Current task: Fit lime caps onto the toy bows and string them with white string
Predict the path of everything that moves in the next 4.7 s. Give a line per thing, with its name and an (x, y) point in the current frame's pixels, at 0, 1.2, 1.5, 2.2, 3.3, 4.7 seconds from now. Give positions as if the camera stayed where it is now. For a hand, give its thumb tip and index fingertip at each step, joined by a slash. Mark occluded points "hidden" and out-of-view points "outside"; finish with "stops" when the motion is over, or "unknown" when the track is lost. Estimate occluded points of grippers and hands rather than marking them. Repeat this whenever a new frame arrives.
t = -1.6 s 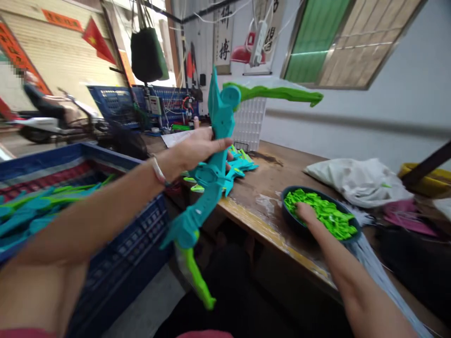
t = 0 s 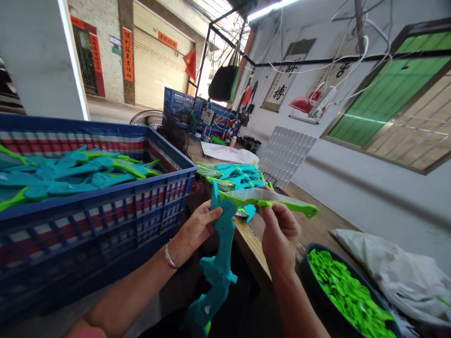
teal and lime toy bow: (219, 270) (242, 300) (251, 307) (241, 302) (223, 276) (230, 276)
small lime cap: (264, 204) (259, 187) (254, 205) (285, 193) (232, 281) (232, 290)
left hand: (225, 208)/(227, 204) (240, 227)/(249, 229) (243, 236)/(254, 240) (238, 230)/(242, 232) (222, 245)/(218, 234) (227, 286)/(232, 271)
right hand: (263, 208)/(264, 207) (257, 190)/(259, 192) (255, 208)/(254, 206) (285, 198)/(287, 198) (232, 282)/(228, 283) (231, 296)/(227, 282)

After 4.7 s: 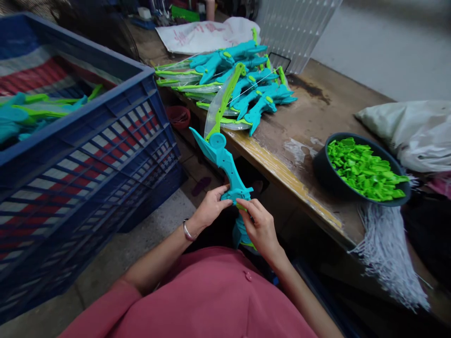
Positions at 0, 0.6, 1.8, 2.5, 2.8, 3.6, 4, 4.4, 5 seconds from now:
teal and lime toy bow: (237, 194) (241, 196) (245, 203) (245, 204) (241, 196) (237, 201) (242, 208) stops
small lime cap: (241, 206) (240, 205) (243, 208) (250, 202) hidden hidden hidden hidden hidden
small lime cap: hidden hidden hidden hidden hidden (339, 175) (269, 198) (252, 208) (244, 212)
left hand: (235, 203)/(240, 189) (238, 206)/(242, 190) (241, 209)/(240, 200) (240, 202)/(241, 198) (235, 190)/(233, 192) (239, 194)/(232, 196) (242, 201)/(237, 204) (242, 204)/(238, 204) (241, 207)/(238, 208)
right hand: (241, 210)/(234, 201) (245, 208)/(244, 207) (243, 208)/(249, 198) (372, 178)/(365, 177) (372, 191)/(370, 193) (337, 171)/(335, 175) (271, 199)/(266, 192) (250, 208)/(251, 206) (248, 210)/(244, 212)

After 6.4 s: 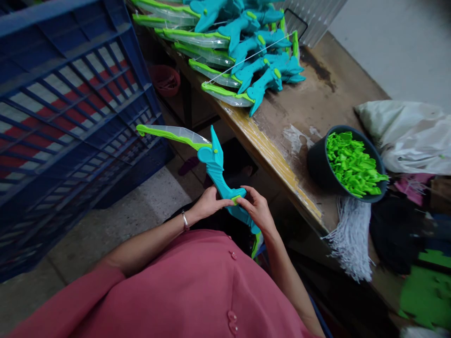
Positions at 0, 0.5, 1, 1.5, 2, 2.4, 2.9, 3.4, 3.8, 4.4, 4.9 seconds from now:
teal and lime toy bow: (233, 196) (233, 197) (233, 199) (222, 203) (225, 208) (226, 213) (233, 217) (240, 235) (234, 229) (227, 214) (216, 209)
small lime cap: hidden hidden hidden (218, 207) (223, 213) (225, 216) (233, 223) (238, 243) (233, 235) (225, 219) (213, 214)
white string: hidden hidden hidden hidden (332, 232) (337, 226) (249, 201) (245, 208) (269, 214) (311, 251) (304, 259)
left hand: (235, 202)/(229, 198) (235, 204)/(228, 197) (231, 204)/(232, 194) (227, 192)/(228, 191) (231, 199)/(233, 197) (233, 206)/(234, 201) (235, 217)/(235, 214) (240, 238)/(241, 236) (234, 230)/(234, 227) (224, 203)/(222, 203) (212, 201)/(213, 201)
right hand: (236, 198)/(238, 188) (234, 200)/(240, 196) (234, 203)/(240, 200) (303, 221)/(298, 227) (332, 227)/(323, 234) (328, 222)/(327, 233) (221, 235)/(225, 244) (253, 198)/(245, 199) (322, 201)/(313, 197) (411, 281)/(410, 278) (279, 224)/(273, 223)

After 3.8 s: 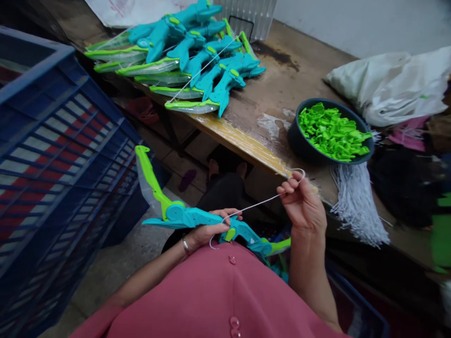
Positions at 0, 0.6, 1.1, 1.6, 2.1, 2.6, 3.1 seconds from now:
teal and lime toy bow: (230, 228) (215, 216) (201, 213) (200, 215) (199, 214) (198, 214) (190, 215)
small lime cap: (230, 235) (214, 221) (199, 218) (198, 220) (198, 219) (197, 219) (193, 219)
white string: (257, 204) (302, 228) (311, 239) (270, 201) hidden hidden hidden
left hand: (229, 229)/(229, 226) (208, 206)/(210, 206) (196, 207)/(196, 206) (193, 212)/(195, 210) (191, 211)/(194, 209) (190, 213)/(193, 209) (189, 211)/(192, 206)
right hand: (301, 176)/(294, 175) (411, 231)/(411, 228) (278, 211)/(273, 212) (273, 202)/(269, 204) (273, 202)/(269, 204) (264, 198)/(263, 197) (264, 201)/(263, 199)

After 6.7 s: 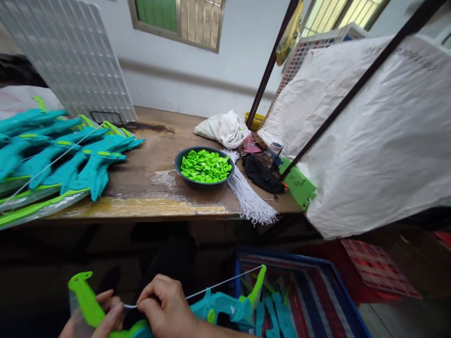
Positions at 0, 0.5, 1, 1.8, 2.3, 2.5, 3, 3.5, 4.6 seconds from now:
teal and lime toy bow: (213, 315) (211, 308) outside outside outside outside outside outside outside
white string: (208, 288) (217, 287) (201, 299) outside outside outside outside outside hidden
right hand: (142, 305)/(139, 311) (149, 300)/(145, 308) (145, 299)/(149, 305) outside outside outside outside outside unknown

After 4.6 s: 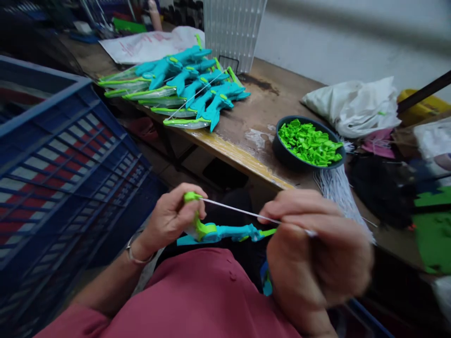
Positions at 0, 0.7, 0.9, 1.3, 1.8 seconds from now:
teal and lime toy bow: (243, 233) (219, 230) (219, 229) (217, 225) (216, 226)
left hand: (202, 200)/(210, 195) (215, 215)/(215, 215) (213, 217)/(216, 220) (209, 206)/(208, 213) (211, 205)/(206, 216)

